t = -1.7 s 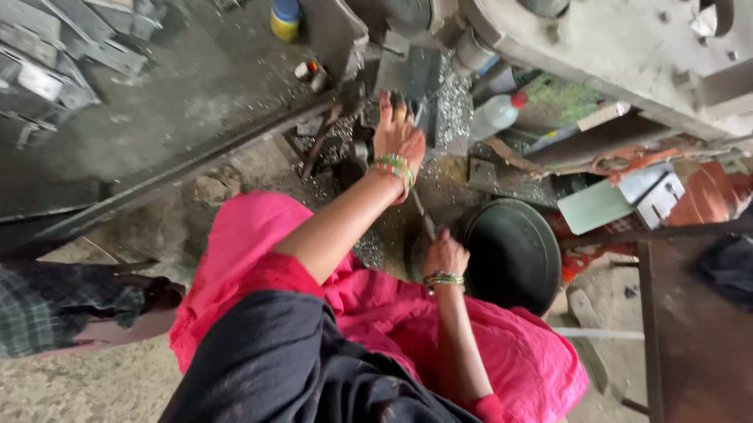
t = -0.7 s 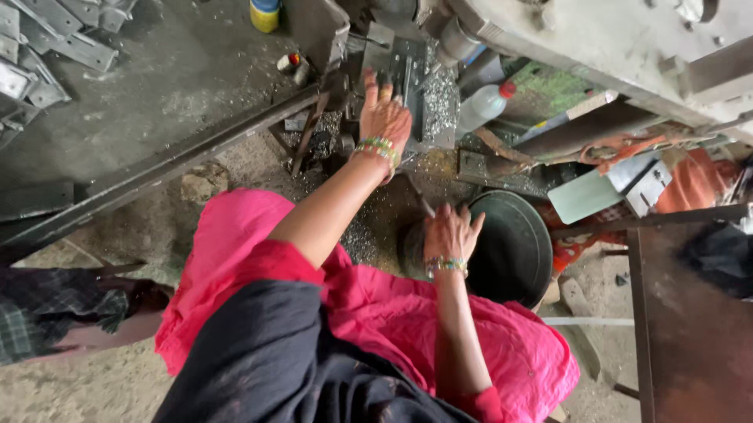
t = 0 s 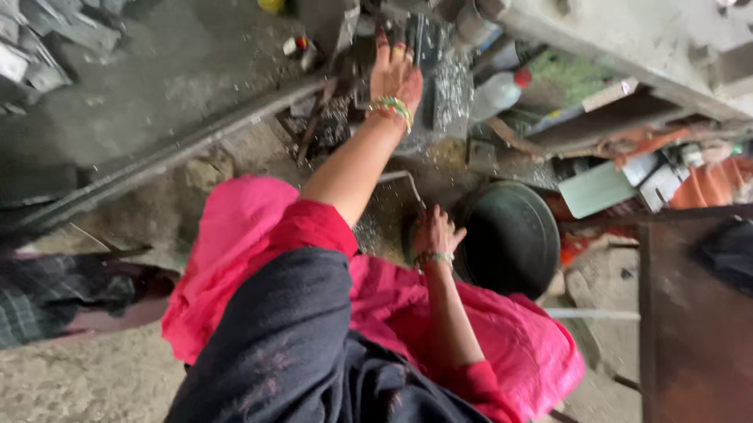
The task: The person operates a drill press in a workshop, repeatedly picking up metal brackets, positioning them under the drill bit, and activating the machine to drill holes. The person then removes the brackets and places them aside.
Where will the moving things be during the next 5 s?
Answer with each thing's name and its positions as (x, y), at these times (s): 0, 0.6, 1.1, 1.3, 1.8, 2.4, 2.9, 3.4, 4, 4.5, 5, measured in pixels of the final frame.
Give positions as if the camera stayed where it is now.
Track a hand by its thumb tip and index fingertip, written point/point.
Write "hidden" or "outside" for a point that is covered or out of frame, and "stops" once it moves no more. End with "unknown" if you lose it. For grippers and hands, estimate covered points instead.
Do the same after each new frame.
bent metal drill press lever: (414, 189) (416, 188) (424, 182) (411, 194) (424, 187) (428, 187) (421, 187) (436, 191) (479, 181) (431, 178) (420, 186)
steel hinge with holes: (412, 41) (417, 51) (418, 47) (417, 51) (429, 55) (429, 55) (429, 55) (429, 55) (429, 55) (429, 55) (433, 44)
steel hinge with holes: hidden hidden hidden hidden hidden hidden (55, 159) (285, 119) (427, 172) (414, 110) (419, 98)
left hand: (412, 83)/(405, 78) (412, 91)/(405, 80) (410, 87)/(402, 80) (411, 89)/(405, 80) (143, 52)/(93, 53) (56, 135)/(9, 146) (33, 171)/(24, 147) (290, 137)/(281, 117) (410, 153)/(412, 143) (412, 141)/(404, 131) (408, 131)/(404, 120)
right hand: (420, 222)/(433, 214) (429, 214)/(437, 210) (431, 210)/(444, 204) (418, 227)/(432, 213) (434, 227)/(449, 227) (435, 228)/(451, 230) (431, 230)/(444, 232) (429, 217)/(452, 203) (447, 184)/(456, 169) (449, 210)/(454, 208) (437, 229)/(442, 227)

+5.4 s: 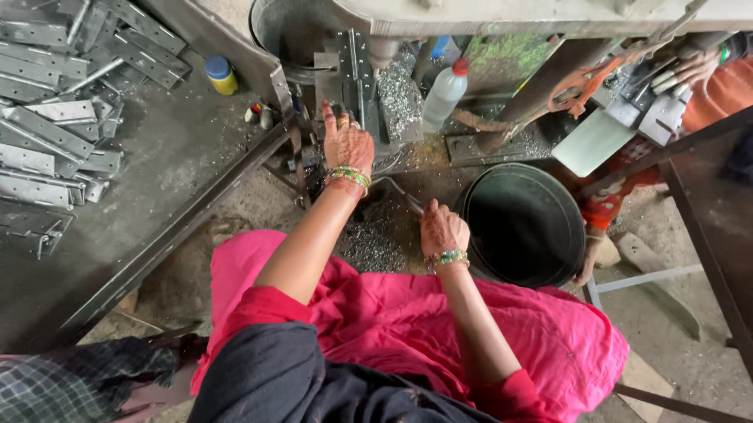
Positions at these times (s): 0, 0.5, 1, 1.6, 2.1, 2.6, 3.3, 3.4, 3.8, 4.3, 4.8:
steel hinge with holes: (358, 108) (357, 96) (356, 84) (355, 74) (351, 75) (357, 91) (359, 115) (346, 97) (373, 131) (360, 117) (359, 111)
left hand: (362, 140)/(355, 141) (361, 129)/(355, 125) (357, 117)/(353, 116) (353, 101)/(349, 95) (350, 101)/(347, 92) (371, 128)/(360, 114) (343, 124)/(329, 107) (350, 113)/(335, 99) (374, 151)/(367, 146) (369, 140)/(362, 137) (364, 142)/(356, 131)
right hand: (428, 219)/(435, 217) (420, 226)/(430, 225) (413, 228)/(423, 226) (416, 218)/(427, 225) (413, 222)/(424, 222) (410, 215)/(421, 217) (415, 223)/(426, 221) (419, 216)/(426, 223) (429, 209)/(432, 225) (421, 216)/(434, 215) (415, 231)/(430, 229)

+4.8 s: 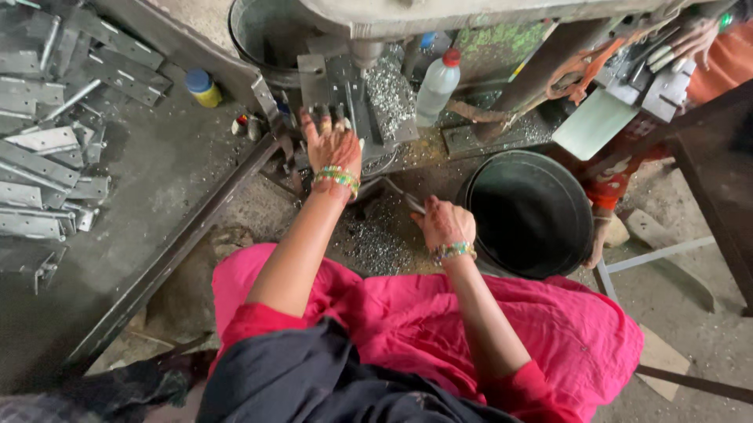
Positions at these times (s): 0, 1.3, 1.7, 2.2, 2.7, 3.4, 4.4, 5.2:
bent metal drill press lever: (395, 188) (411, 193) (421, 194) (430, 188) (415, 189) (411, 192) (412, 200) (407, 192)
steel hinge with holes: (346, 106) (354, 58) (355, 74) stops
steel hinge with holes: hidden hidden hidden hidden hidden (103, 241) (118, 209) (366, 130)
shiny steel hinge: hidden hidden hidden (15, 206) (106, 219) stops
dark steel hinge: hidden hidden hidden (19, 261) (105, 275) stops
left hand: (355, 138)/(346, 127) (350, 102)/(348, 93) (96, 162)/(53, 184) (76, 198)/(29, 204) (76, 245)/(47, 262) (105, 261)/(65, 258) (111, 216)/(93, 207) (381, 162)/(360, 145)
right hand: (415, 222)/(430, 219) (428, 229)/(445, 230) (440, 228)/(464, 228) (445, 224)/(468, 221) (436, 226)/(457, 221) (432, 227)/(450, 219) stops

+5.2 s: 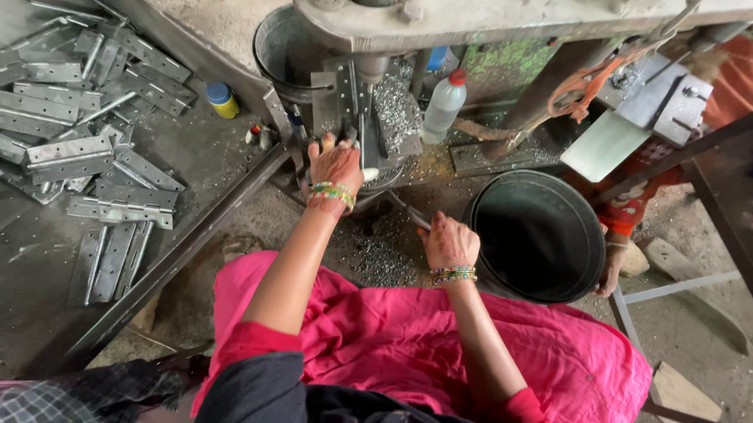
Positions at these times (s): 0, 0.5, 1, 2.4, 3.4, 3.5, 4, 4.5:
steel hinge with holes: (351, 88) (348, 71) (342, 69) hidden hidden hidden hidden hidden
steel hinge with holes: (359, 141) (356, 123) (352, 111) (348, 89) (353, 129) (353, 130) (349, 110) (345, 90)
left hand: (372, 171)/(353, 155) (358, 141)/(352, 135) (356, 143)/(352, 137) (359, 130)/(354, 117) (363, 158)/(352, 147) (360, 154)/(354, 152) (359, 144)/(356, 136) (349, 117)/(344, 116)

